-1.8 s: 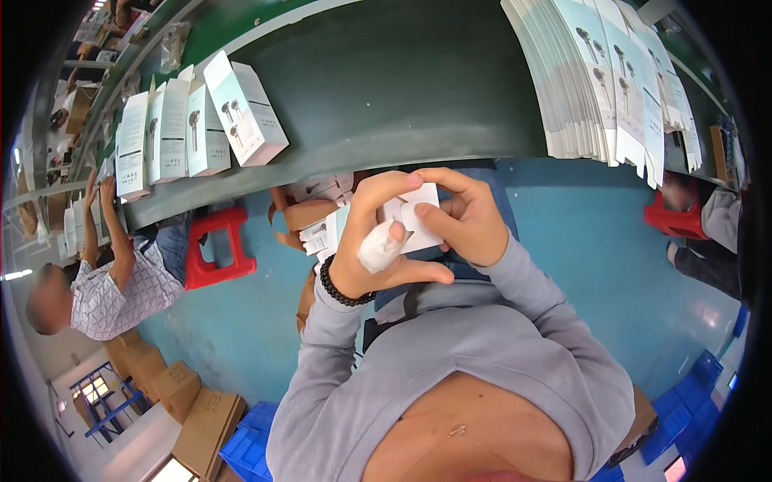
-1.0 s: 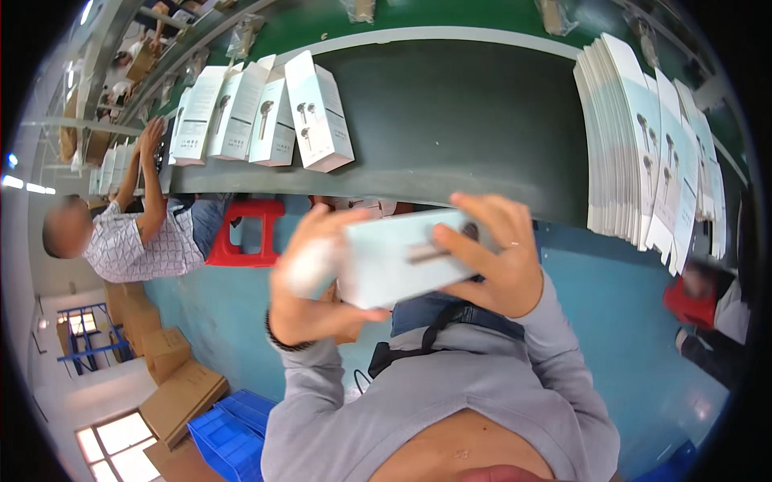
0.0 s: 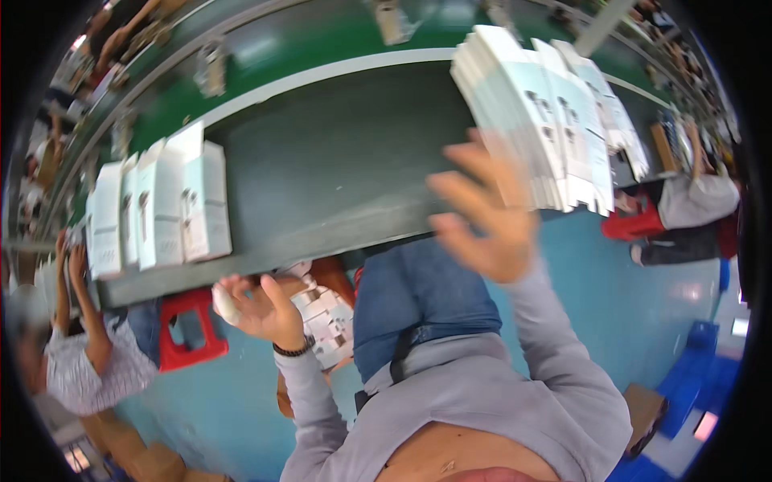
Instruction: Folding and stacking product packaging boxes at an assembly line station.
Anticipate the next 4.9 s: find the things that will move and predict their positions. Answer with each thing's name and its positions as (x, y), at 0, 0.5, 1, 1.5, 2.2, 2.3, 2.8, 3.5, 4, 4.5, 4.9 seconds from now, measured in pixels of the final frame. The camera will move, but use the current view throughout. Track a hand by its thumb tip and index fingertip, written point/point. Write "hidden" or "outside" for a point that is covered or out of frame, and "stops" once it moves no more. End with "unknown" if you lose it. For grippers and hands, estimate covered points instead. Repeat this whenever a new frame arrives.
white and teal earphone box: (567, 127) (637, 148) (445, 303) (384, 279) (389, 251) (382, 284) (392, 300) (388, 311) (360, 300) (235, 197) (195, 192)
left hand: (264, 279)/(216, 283) (377, 274)/(327, 248) (409, 330)/(413, 270) (385, 281)/(346, 261) (414, 320)/(340, 247) (385, 339)/(331, 253) (404, 300)/(377, 256) (438, 333)/(344, 322) (425, 352)/(293, 305) (225, 272)/(148, 280) (201, 233)/(164, 256)
right hand: (442, 222)/(435, 181) (632, 241)/(641, 224) (472, 293)/(457, 285) (404, 285)/(403, 264) (401, 296)/(407, 201) (402, 300)/(402, 211) (418, 293)/(408, 245) (403, 293)/(390, 278) (382, 315)/(368, 245) (470, 301)/(478, 212) (566, 227)/(597, 173)

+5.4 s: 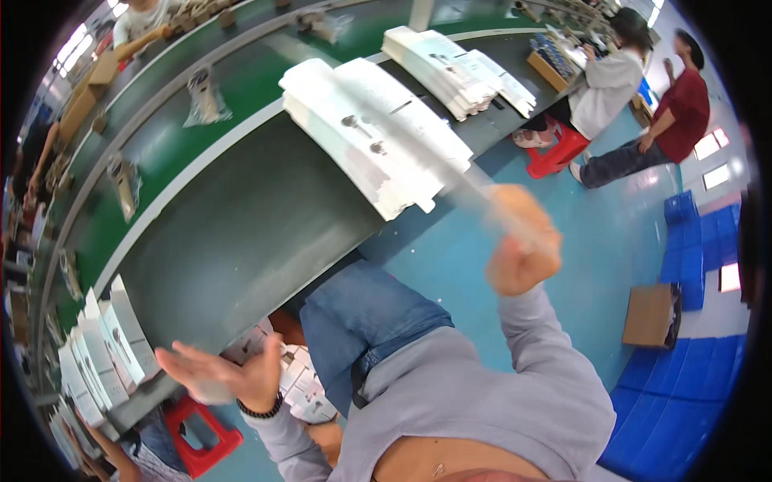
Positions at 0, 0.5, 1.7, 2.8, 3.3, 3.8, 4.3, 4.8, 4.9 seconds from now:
white and teal earphone box: (404, 139) (312, 351) (285, 303) (293, 331) (294, 339) (269, 364) (98, 358) (104, 343) (104, 343)
left hand: (262, 334)/(170, 364) (336, 385)/(273, 332) (345, 353)/(245, 332) (298, 337)/(262, 335) (365, 361)/(259, 354) (319, 385)/(227, 345) (119, 408)/(104, 425) (156, 370)/(136, 402) (175, 360)/(148, 391)
right hand: (483, 232)/(473, 206) (344, 329)/(333, 325) (332, 336)/(303, 258) (321, 316)/(312, 303) (308, 337)/(300, 328) (313, 382)/(269, 326) (333, 333)/(305, 283) (441, 222)/(433, 170) (443, 220)/(429, 180)

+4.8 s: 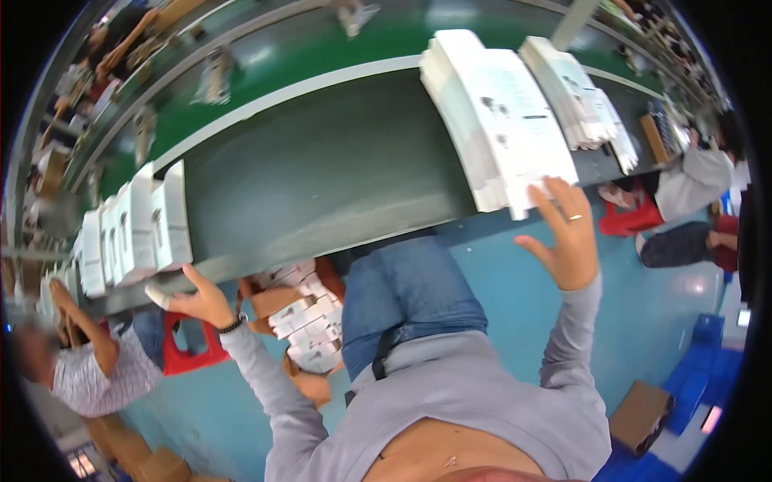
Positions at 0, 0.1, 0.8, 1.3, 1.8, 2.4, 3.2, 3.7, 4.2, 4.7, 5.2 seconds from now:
white and teal earphone box: (519, 127) (527, 130) (472, 159) (374, 199) (357, 260) (355, 263) (362, 275) (363, 274) (362, 290) (359, 275) (202, 231)
left hand: (186, 264)/(149, 288) (211, 262)/(168, 282) (142, 339)/(91, 328) (378, 320)/(301, 285) (378, 307)/(364, 239) (339, 286)/(312, 247) (352, 318)/(335, 252) (370, 287)/(325, 248) (386, 304)/(337, 273) (385, 318)/(298, 252) (184, 302)/(127, 298)
right hand: (529, 234)/(544, 184) (531, 234)/(538, 191) (544, 263)/(550, 245) (486, 222)/(459, 224) (414, 253)/(409, 250) (375, 282)/(380, 252) (362, 312)/(369, 236) (378, 277)/(371, 252) (372, 287)/(366, 268) (366, 312)/(368, 234) (501, 310)/(517, 216)

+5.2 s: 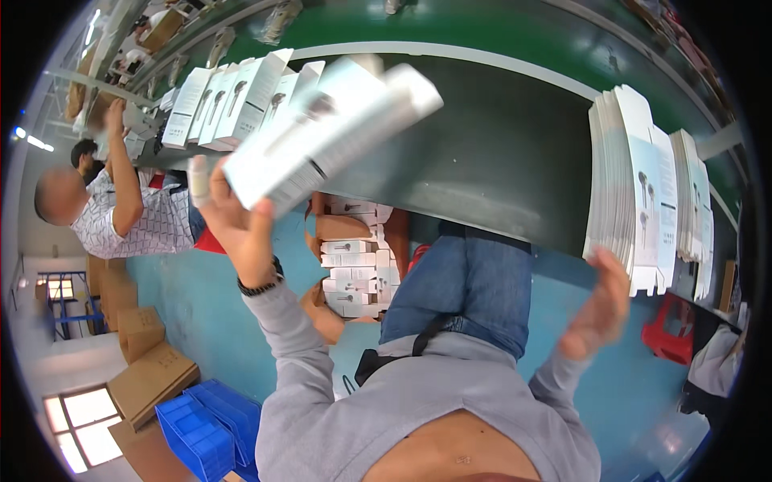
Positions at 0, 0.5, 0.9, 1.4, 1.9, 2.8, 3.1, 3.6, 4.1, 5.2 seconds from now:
white and teal earphone box: (326, 133) (265, 100) (288, 98) stops
white and teal earphone box: (651, 199) (652, 194) (679, 218) (480, 282) (479, 238) (489, 264) (488, 270) (497, 264) (486, 270) (353, 253)
left hand: (270, 194)/(201, 163) (263, 139)/(211, 146) (437, 236)/(362, 175) (458, 299)/(491, 256) (471, 254)/(455, 217) (485, 305)/(500, 239) (482, 273)/(465, 230) (501, 343)/(491, 271) (498, 306)/(490, 243) (370, 316)/(291, 201)
right hand: (580, 358)/(635, 283) (623, 288)/(650, 251) (674, 348)/(688, 332) (534, 296)/(530, 274) (494, 275)/(499, 255) (474, 311)/(510, 244) (499, 288)/(509, 262) (479, 279)/(487, 265) (475, 266)/(483, 239) (378, 310)/(373, 198)

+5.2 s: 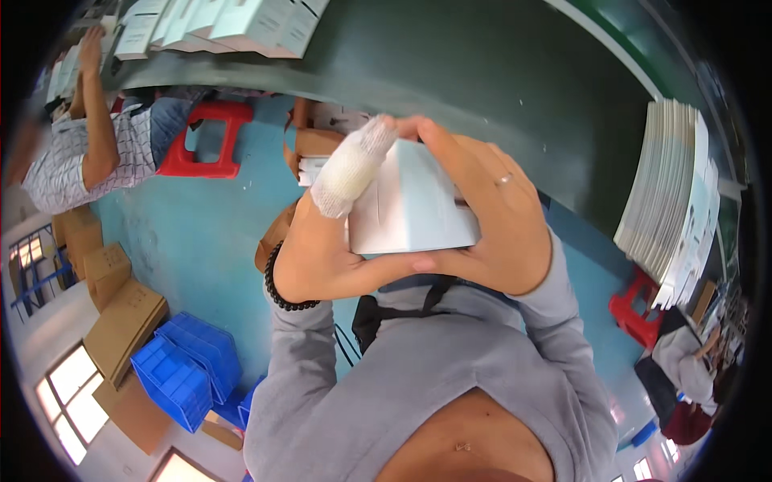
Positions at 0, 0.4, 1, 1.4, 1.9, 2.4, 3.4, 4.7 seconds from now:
white and teal earphone box: (410, 199) (226, 14) outside stops
white and teal earphone box: hidden (709, 212) (690, 240) (706, 252) (555, 269) (553, 274) (557, 220) (596, 241)
left hand: (420, 290)/(325, 101) (191, 77)/(99, 121) (314, 51)/(190, 68) (533, 244)/(583, 263) (480, 282)/(561, 249) (481, 286)/(551, 251) (530, 226)/(525, 163) (564, 249)/(588, 187)
right hand: (417, 274)/(442, 119) (566, 248)/(658, 201) (629, 286)/(664, 263) (653, 313)/(671, 294) (567, 267)/(556, 230) (559, 276)/(557, 238) (554, 222)/(555, 185) (585, 257)/(594, 208)

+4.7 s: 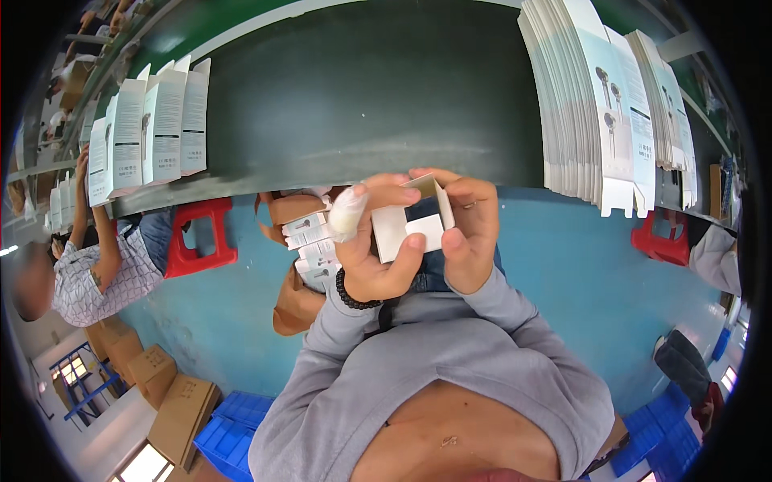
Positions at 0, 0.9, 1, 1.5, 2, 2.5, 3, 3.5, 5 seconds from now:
white and teal earphone box: (413, 221) (392, 226) (379, 226) (276, 212) (130, 134) stops
white and teal earphone box: hidden hidden hidden hidden (619, 116) (630, 125) (532, 122) (390, 243) (408, 224)
left hand: (423, 237)/(361, 175) (441, 292)/(311, 223) (434, 302)/(277, 223) (219, 290)/(123, 255) (131, 168)/(98, 192) (208, 160)/(145, 177) (429, 248)/(353, 241) (395, 272)/(389, 221) (414, 249)/(417, 200)
right hand: (445, 236)/(449, 175) (408, 231)/(413, 177) (409, 260)/(409, 179) (387, 210)/(384, 156) (471, 217)/(479, 177) (595, 228)/(625, 189) (592, 332)/(582, 305) (484, 232)/(485, 212) (417, 267)/(436, 191)

